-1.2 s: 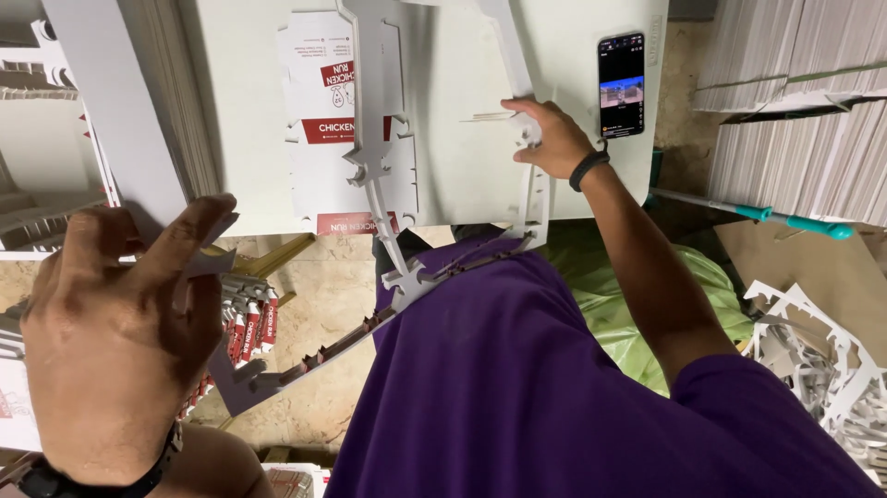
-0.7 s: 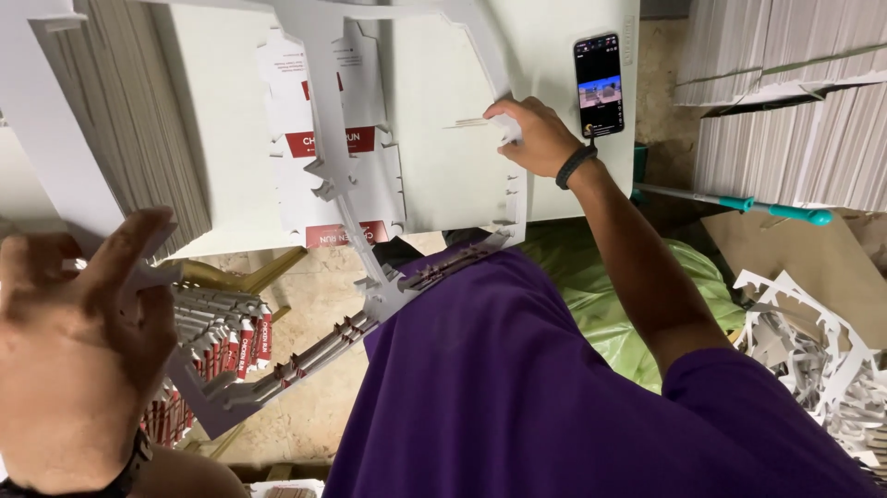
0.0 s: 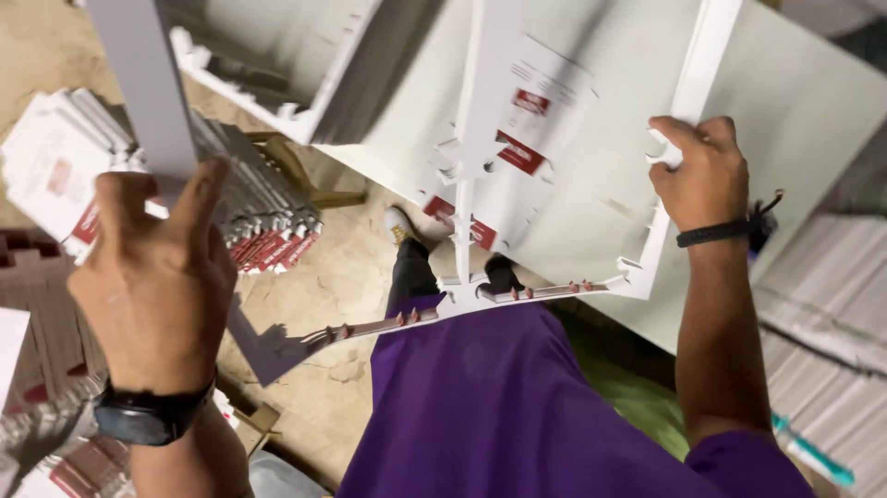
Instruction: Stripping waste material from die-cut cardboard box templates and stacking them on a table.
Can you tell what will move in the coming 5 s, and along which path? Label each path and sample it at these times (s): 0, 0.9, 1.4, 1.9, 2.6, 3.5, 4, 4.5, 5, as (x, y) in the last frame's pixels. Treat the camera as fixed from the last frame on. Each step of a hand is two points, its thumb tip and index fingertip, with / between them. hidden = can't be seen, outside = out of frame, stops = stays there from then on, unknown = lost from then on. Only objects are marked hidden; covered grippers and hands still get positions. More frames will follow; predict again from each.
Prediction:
white cardboard waste frame bundle: (468, 122) outside outside outside outside outside outside outside outside
left hand: (197, 188)/(215, 153) (45, 47)/outside (128, 25)/outside (222, 54)/(185, 18) (221, 58)/(189, 27) (219, 64)/(181, 25) (231, 67)/(195, 26) (240, 60)/(181, 9) (213, 91)/(211, 85)

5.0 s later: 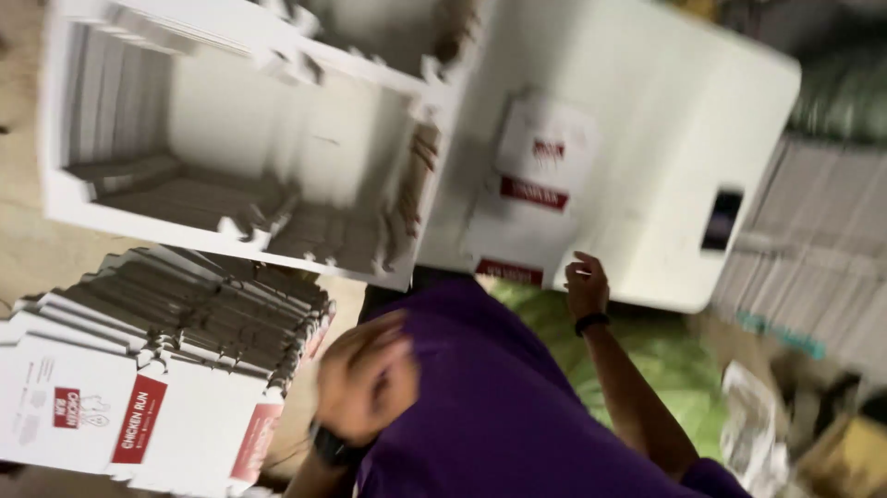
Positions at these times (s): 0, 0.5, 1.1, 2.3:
flat Chicken Run box template: (534, 194) (534, 194) (527, 184) (601, 307)
left hand: (397, 341)/(394, 336) (498, 255)/(458, 218) (502, 264)/(458, 239) (510, 475)/outside
right hand: (571, 267)/(574, 253) (544, 354)/(545, 346) (635, 323)/(627, 321) (612, 317)/(605, 314)

